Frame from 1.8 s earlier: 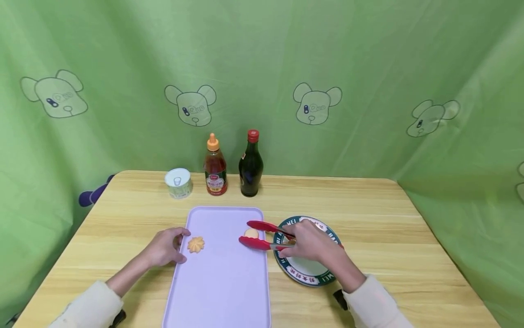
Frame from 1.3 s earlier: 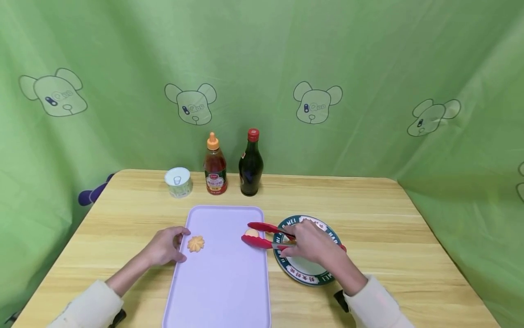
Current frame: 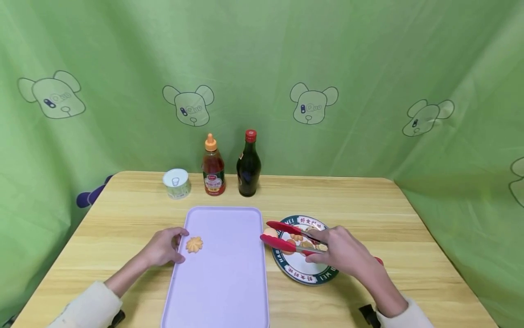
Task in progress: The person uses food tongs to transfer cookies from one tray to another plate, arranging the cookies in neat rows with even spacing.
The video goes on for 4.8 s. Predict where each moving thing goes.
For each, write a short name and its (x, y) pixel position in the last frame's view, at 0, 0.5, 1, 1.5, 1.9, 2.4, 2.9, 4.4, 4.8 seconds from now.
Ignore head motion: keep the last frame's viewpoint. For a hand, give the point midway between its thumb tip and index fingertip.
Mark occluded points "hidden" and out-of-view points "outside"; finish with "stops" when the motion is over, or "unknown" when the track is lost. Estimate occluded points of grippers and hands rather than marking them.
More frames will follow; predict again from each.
red-tipped metal food tongs: (311, 245) (332, 254) (341, 267) (343, 274) (341, 265) (314, 251) (278, 248) (228, 247) (232, 247)
pale round cookie: (270, 234) (288, 242) (295, 257) (299, 261) stops
right hand: (319, 244) (340, 254) (348, 268) (349, 274) (347, 265) (322, 250) (287, 247) (240, 249) (244, 249)

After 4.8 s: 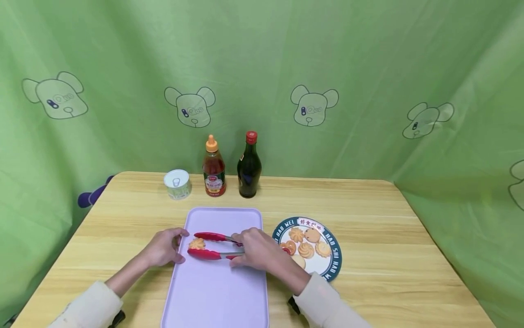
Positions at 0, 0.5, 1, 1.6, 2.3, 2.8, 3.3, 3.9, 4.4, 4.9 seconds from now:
red-tipped metal food tongs: (232, 248) (244, 249) (269, 249) (302, 250) (338, 255) (357, 269) (365, 278) (362, 273) (357, 252) (358, 242)
golden flower-shaped cookie: (197, 244) (207, 243) (230, 241) (261, 240) (293, 241) (307, 250) (316, 261) stops
right hand: (244, 249) (256, 249) (279, 248) (310, 251) (347, 255) (363, 269) (371, 280) (369, 273) (362, 251) (365, 240)

